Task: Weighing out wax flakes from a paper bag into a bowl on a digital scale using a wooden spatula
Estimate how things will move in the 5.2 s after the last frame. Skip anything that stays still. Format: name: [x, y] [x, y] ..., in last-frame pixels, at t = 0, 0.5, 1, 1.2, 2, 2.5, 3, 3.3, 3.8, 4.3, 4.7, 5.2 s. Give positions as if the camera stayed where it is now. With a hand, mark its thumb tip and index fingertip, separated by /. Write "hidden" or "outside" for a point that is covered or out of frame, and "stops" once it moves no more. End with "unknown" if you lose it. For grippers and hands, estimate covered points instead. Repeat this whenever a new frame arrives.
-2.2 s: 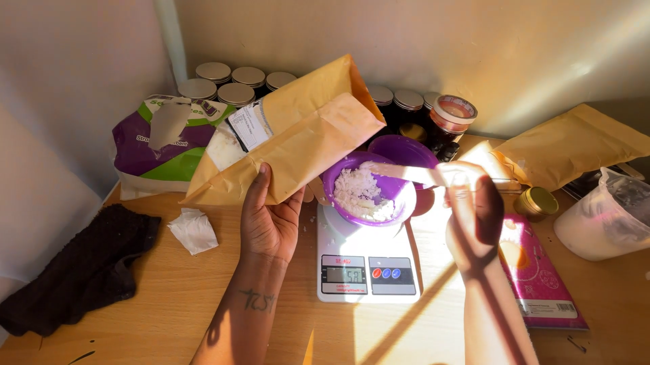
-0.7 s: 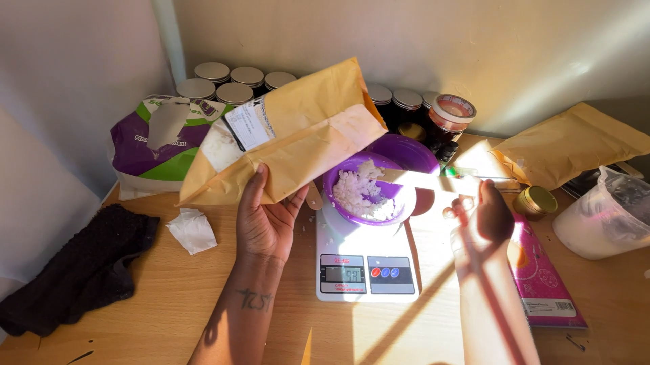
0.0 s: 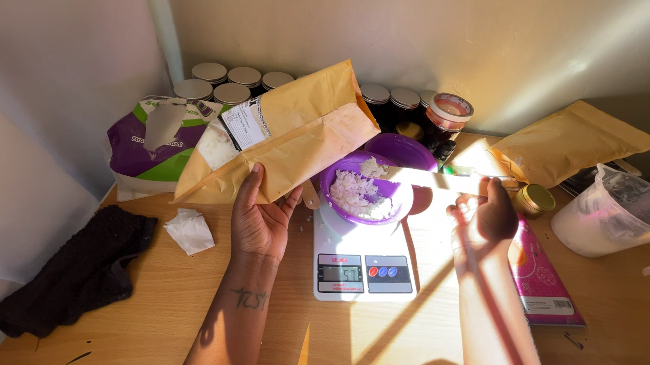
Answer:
brown paper bag with white label: [281, 137] [279, 144] [280, 140] [275, 137] [302, 135] [306, 139] [305, 137] [302, 136] [283, 138] [278, 145] [294, 149] [288, 145]
wooden spatula: [435, 179] [465, 140] [455, 155] [446, 164] [407, 184] [437, 180] [422, 190] [410, 194] [416, 188] [456, 162] [431, 141] [449, 165]
left hand: [256, 162]/[258, 157] [255, 170]/[247, 157] [255, 168]/[254, 158] [251, 166]/[249, 154] [267, 164]/[274, 157] [274, 171]/[278, 156] [269, 165]/[279, 161] [269, 166]/[279, 162] [255, 164]/[255, 157] [256, 169]/[242, 157] [269, 171]/[256, 159] [262, 170]/[254, 159]
right hand: [500, 179]/[484, 182] [561, 156]/[533, 148] [527, 175]/[517, 170] [519, 181]/[508, 183] [479, 172]/[466, 189] [498, 171]/[482, 191] [473, 179]/[463, 194] [449, 181]/[433, 186] [464, 181]/[454, 187] [515, 165]/[511, 161] [490, 137]/[469, 126] [510, 190]/[500, 189]

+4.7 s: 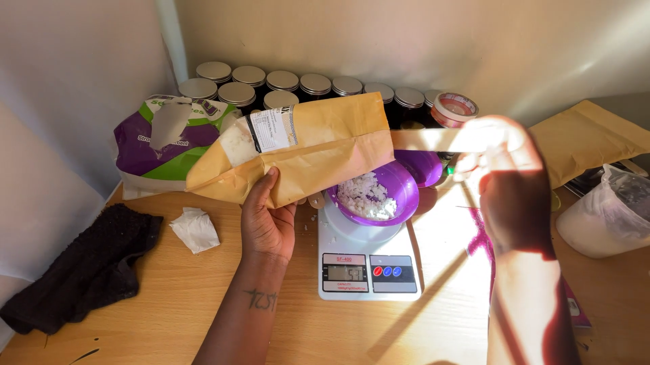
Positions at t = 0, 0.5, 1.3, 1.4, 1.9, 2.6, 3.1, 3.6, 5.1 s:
brown paper bag with white label: [300, 148] [294, 144] [287, 143] [287, 144] [293, 145] [327, 157] [328, 156] [291, 145] [270, 138]
wooden spatula: [437, 140] [454, 165] [437, 178] [438, 179] [420, 183] [433, 189] [419, 196] [434, 185] [428, 189]
left hand: [275, 170]/[262, 157] [268, 168]/[260, 158] [262, 168]/[252, 154] [262, 167]/[253, 154] [264, 165]/[260, 161] [292, 172]/[290, 163] [293, 172]/[290, 163] [263, 169]/[255, 155] [240, 165]/[240, 159]
right hand: [497, 136]/[476, 126] [516, 190]/[505, 189] [511, 181]/[495, 190] [512, 182]/[497, 189] [458, 174]/[444, 172] [468, 184]/[459, 193] [450, 188]/[435, 194] [490, 185]/[479, 190] [500, 180]/[476, 181]

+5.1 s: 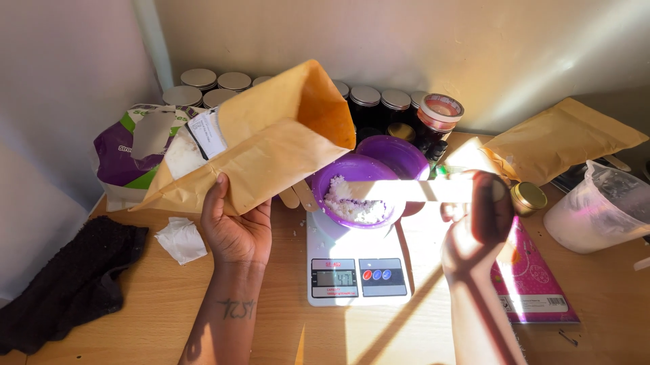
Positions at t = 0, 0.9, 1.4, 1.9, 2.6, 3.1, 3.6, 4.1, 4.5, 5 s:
brown paper bag with white label: [252, 144] [260, 148] [258, 147] [290, 165] [271, 157] [279, 163] [275, 157] [252, 153] [247, 151] [247, 152]
wooden spatula: [411, 191] [430, 182] [434, 184] [432, 180] [439, 158] [422, 183] [415, 168] [446, 154] [419, 184] [435, 181]
left hand: [221, 172]/[222, 166] [225, 174]/[230, 168] [221, 174]/[228, 168] [259, 177]/[253, 169] [240, 175]/[239, 168] [249, 179]/[241, 170] [240, 176]/[244, 172] [225, 179]/[218, 165] stops
right hand: [481, 179]/[458, 181] [500, 185]/[477, 187] [503, 186]/[475, 188] [472, 165]/[451, 183] [515, 176]/[489, 178] [456, 189]/[433, 191] [475, 172]/[460, 188] [524, 180]/[503, 173] [464, 191]/[450, 181] [495, 192]/[471, 183]

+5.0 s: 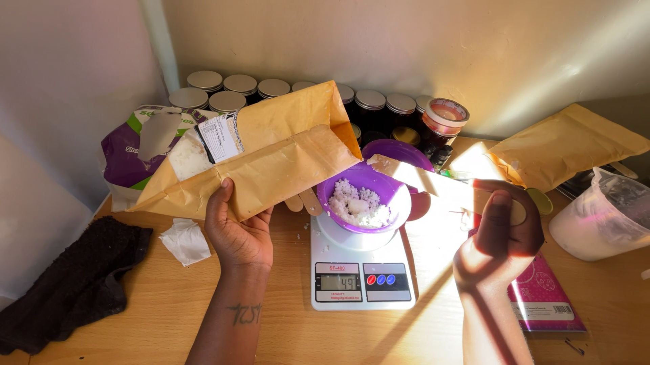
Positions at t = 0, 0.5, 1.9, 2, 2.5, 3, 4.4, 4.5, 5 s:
brown paper bag with white label: [254, 154] [289, 168] [245, 153] [245, 153] [248, 154] [248, 153] [307, 156] [306, 156] [312, 160]
wooden spatula: [442, 186] [452, 174] [429, 181] [430, 186] [446, 181] [448, 182] [401, 201] [402, 201] [396, 197]
left hand: [227, 180]/[223, 168] [257, 183]/[245, 168] [219, 181]/[217, 168] [220, 181]/[218, 168] [223, 181]/[218, 169] [222, 181]/[217, 169] [273, 179]/[276, 170] stops
right hand: [503, 198]/[479, 188] [535, 196]/[501, 185] [499, 198]/[477, 187] [482, 183]/[464, 194] [517, 190]/[490, 183] [515, 192]/[484, 184] [466, 190]/[439, 190] [471, 189]/[441, 190] [452, 186]/[429, 187]

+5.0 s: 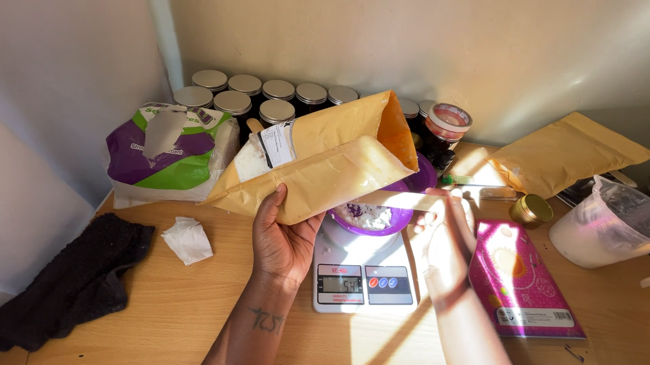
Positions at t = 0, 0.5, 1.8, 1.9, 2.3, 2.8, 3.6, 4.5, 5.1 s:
brown paper bag with white label: [318, 160] [287, 149] [278, 153] [277, 153] [276, 153] [290, 157] [301, 150] [289, 146] [282, 145]
wooden spatula: [400, 200] [410, 192] [443, 189] [443, 189] [425, 199] [436, 195] [421, 197] [433, 189] [434, 189]
left hand: [281, 179]/[284, 171] [252, 178]/[267, 176] [248, 177]/[255, 175] [247, 177]/[253, 175] [247, 179]/[254, 178] [255, 178]/[261, 175] [267, 173]/[279, 169] [256, 171]/[260, 164] [250, 171]/[252, 161]
right hand: [456, 189]/[433, 190] [478, 193]/[451, 191] [517, 192]/[488, 189] [517, 193]/[488, 190] [483, 183]/[465, 193] [497, 188]/[471, 200] [472, 185]/[454, 195] [502, 194]/[483, 192] [504, 194]/[482, 192]

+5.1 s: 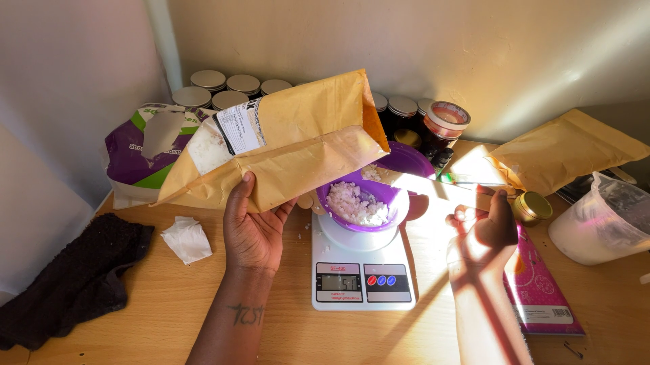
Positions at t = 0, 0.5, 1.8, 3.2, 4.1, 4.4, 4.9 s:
brown paper bag with white label: [279, 144] [298, 145] [279, 142] [286, 156] [277, 155] stops
wooden spatula: [432, 188] [420, 198] [422, 188] [437, 155] [437, 184] [436, 188] [417, 199]
left hand: [247, 170]/[250, 160] [262, 175]/[277, 170] [245, 172]/[262, 173] [258, 180]/[255, 167] [250, 179]/[249, 168] [250, 180]/[249, 169] [250, 176]/[254, 177]
right hand: [502, 191]/[480, 189] [477, 187]/[458, 198] [487, 196]/[474, 194] [498, 173]/[494, 178] [517, 193]/[485, 186] [516, 192]/[483, 188] [474, 191]/[459, 198]

